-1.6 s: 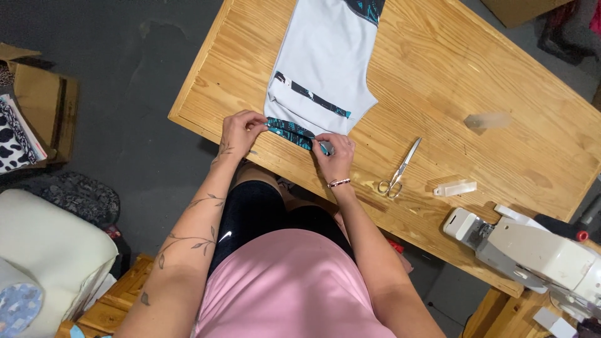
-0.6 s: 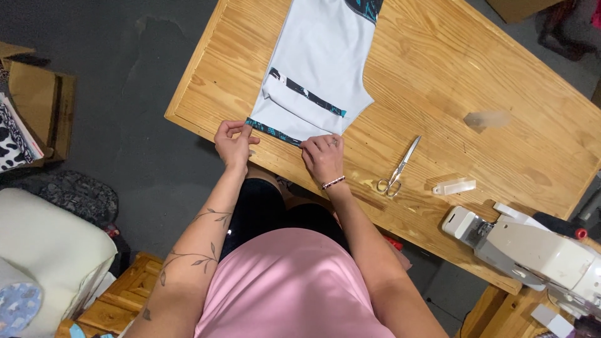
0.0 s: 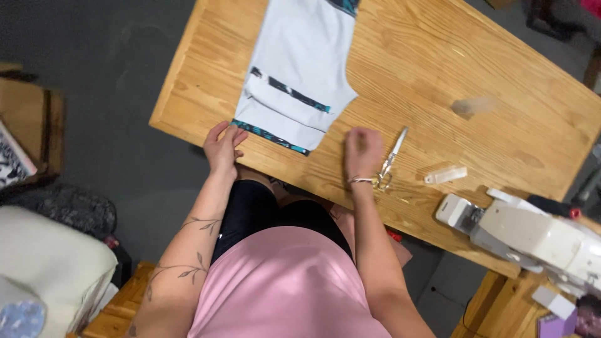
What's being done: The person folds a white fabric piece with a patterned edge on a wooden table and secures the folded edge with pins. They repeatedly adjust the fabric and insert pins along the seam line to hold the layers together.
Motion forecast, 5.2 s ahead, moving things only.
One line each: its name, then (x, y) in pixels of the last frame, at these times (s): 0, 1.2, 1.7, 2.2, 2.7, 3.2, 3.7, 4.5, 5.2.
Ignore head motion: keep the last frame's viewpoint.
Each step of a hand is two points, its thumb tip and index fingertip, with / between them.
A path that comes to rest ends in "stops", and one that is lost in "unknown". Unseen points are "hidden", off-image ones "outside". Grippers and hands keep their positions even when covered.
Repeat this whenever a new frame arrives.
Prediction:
white shorts with teal patterned trim: (300, 66) (302, 60) (300, 54) (300, 50) (300, 51) (300, 50) (301, 50) (304, 49) (306, 54)
left hand: (235, 128)/(226, 124) (243, 126)/(240, 127) (245, 121)/(243, 126) (246, 122)/(240, 127) (244, 123)/(238, 127) (245, 122)/(239, 125) (246, 123)/(240, 126) (251, 125)/(245, 125) (264, 133)/(264, 136)
right hand: (351, 133)/(355, 130) (332, 125)/(331, 118) (261, 127)/(261, 123) (285, 118)/(284, 115) (259, 137)/(258, 133) (257, 138)/(259, 134) (257, 133)/(257, 131) (255, 132)/(270, 123) (351, 137)/(354, 136)

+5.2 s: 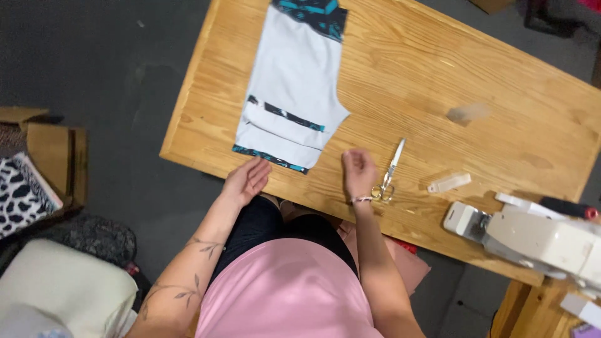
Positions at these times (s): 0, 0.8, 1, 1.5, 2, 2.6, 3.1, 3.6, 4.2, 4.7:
left hand: (261, 157)/(262, 158) (280, 168)/(278, 167) (284, 164)/(281, 165) (286, 165)/(284, 164) (272, 164)/(267, 163) (295, 198)/(287, 167) (297, 199)/(291, 168) (296, 196)/(290, 167) (293, 194)/(290, 168) (261, 169)/(255, 164)
right hand: (343, 153)/(346, 152) (318, 157)/(317, 148) (295, 171)/(294, 160) (291, 170)/(290, 156) (319, 169)/(317, 164) (312, 176)/(310, 174) (295, 168)/(293, 167) (296, 168)/(295, 163) (294, 175)/(295, 171) (295, 174)/(296, 172)

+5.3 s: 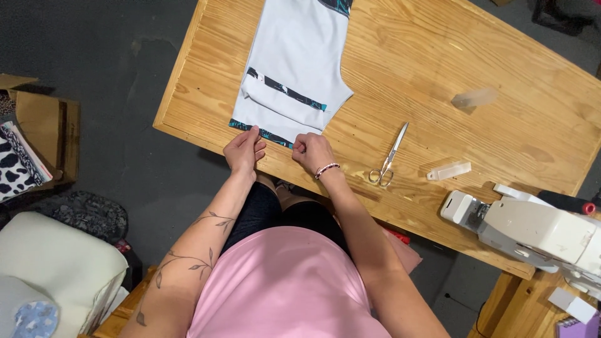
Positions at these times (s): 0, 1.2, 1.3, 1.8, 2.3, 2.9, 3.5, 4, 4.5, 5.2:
left hand: (258, 127)/(254, 131) (286, 141)/(280, 141) (284, 142)/(279, 141) (285, 143)/(280, 140) (278, 137)/(276, 141) (283, 138)/(280, 143) (276, 133)/(274, 140) (243, 123)/(242, 130) (229, 128)/(235, 130) (272, 136)/(277, 136)
right hand: (295, 153)/(296, 151) (294, 153)/(295, 149) (293, 153)/(295, 149) (289, 146)/(288, 143) (288, 146)/(286, 142) (285, 146)/(297, 134) (290, 151)/(296, 138) (303, 152)/(300, 148) (303, 154)/(303, 150) (464, 99)/(504, 81)

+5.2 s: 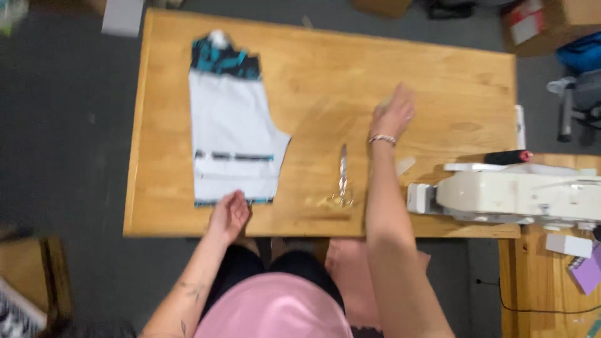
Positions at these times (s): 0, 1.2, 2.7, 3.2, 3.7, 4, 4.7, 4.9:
white shorts with teal patterned trim: (235, 124) (235, 124) (235, 124) (235, 116) (234, 114) (232, 114) (211, 115) (225, 120)
clear plastic pin container: (388, 101) (309, 128) (329, 99) stops
left hand: (235, 194)/(239, 192) (304, 133)/(314, 122) (216, 101)/(216, 89) (197, 92)/(191, 88) (202, 69)/(195, 72) (194, 62)/(194, 71) (227, 52)/(213, 35) (242, 93)/(238, 76)
right hand: (380, 106)/(401, 83) (310, 132)/(315, 127) (322, 151)/(320, 146) (216, 194)/(213, 181) (200, 183)/(193, 172) (211, 173)/(204, 165) (263, 183)/(262, 176) (275, 193)/(284, 187)

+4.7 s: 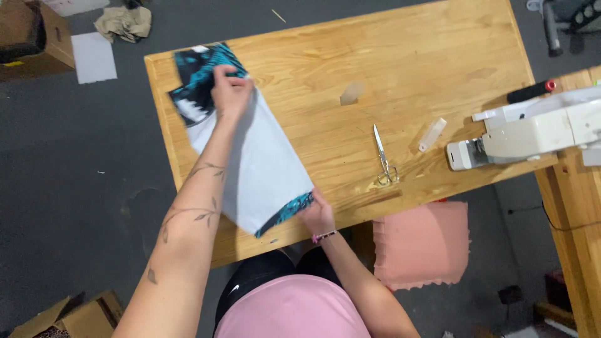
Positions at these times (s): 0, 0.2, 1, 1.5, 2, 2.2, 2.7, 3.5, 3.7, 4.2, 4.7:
white shorts with teal patterned trim: (249, 146) (263, 146) (253, 148) (258, 155) (260, 158) (261, 156) stops
left hand: (250, 82)/(233, 70) (273, 116)/(265, 101) (271, 231)/(264, 218) (270, 227)/(269, 226) (306, 213)/(304, 208) (314, 204)/(314, 201) (313, 213)/(314, 208) (325, 217)/(315, 203) (324, 217)/(315, 202) (322, 216)/(314, 201) (314, 204)/(313, 204)
right hand: (316, 193)/(311, 187) (329, 199)/(333, 191) (323, 191)/(315, 188) (326, 192)/(319, 192) (333, 195)/(325, 197) (335, 194)/(327, 196) (335, 198)/(323, 195) (360, 148)/(361, 140) (363, 134)/(366, 125) (359, 140)/(356, 138) (324, 194)/(320, 193)

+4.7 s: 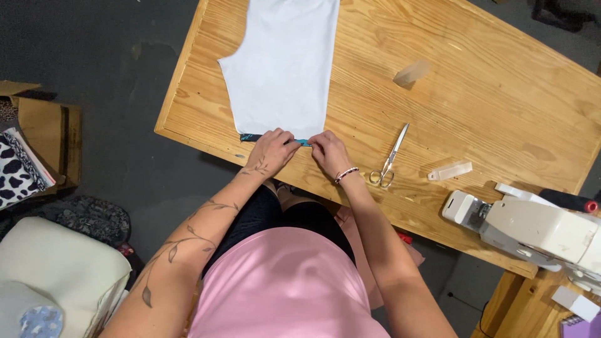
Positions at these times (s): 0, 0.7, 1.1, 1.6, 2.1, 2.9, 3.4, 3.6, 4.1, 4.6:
left hand: (297, 147)/(296, 147) (302, 141)/(299, 139) (303, 141)/(301, 139) (294, 150)/(292, 144) (296, 156)/(297, 146) (293, 154)/(294, 140) (273, 154)/(280, 142) (252, 151)/(256, 143) (291, 160)/(293, 146) (246, 149)/(247, 141)
right hand: (313, 146)/(309, 143) (310, 143)/(310, 143) (304, 144)/(304, 141) (303, 144)/(303, 142) (299, 142)/(300, 139) (311, 141)/(307, 135) (322, 151)/(315, 147) (322, 147)/(316, 144) (311, 144)/(309, 139) (296, 152)/(297, 143)

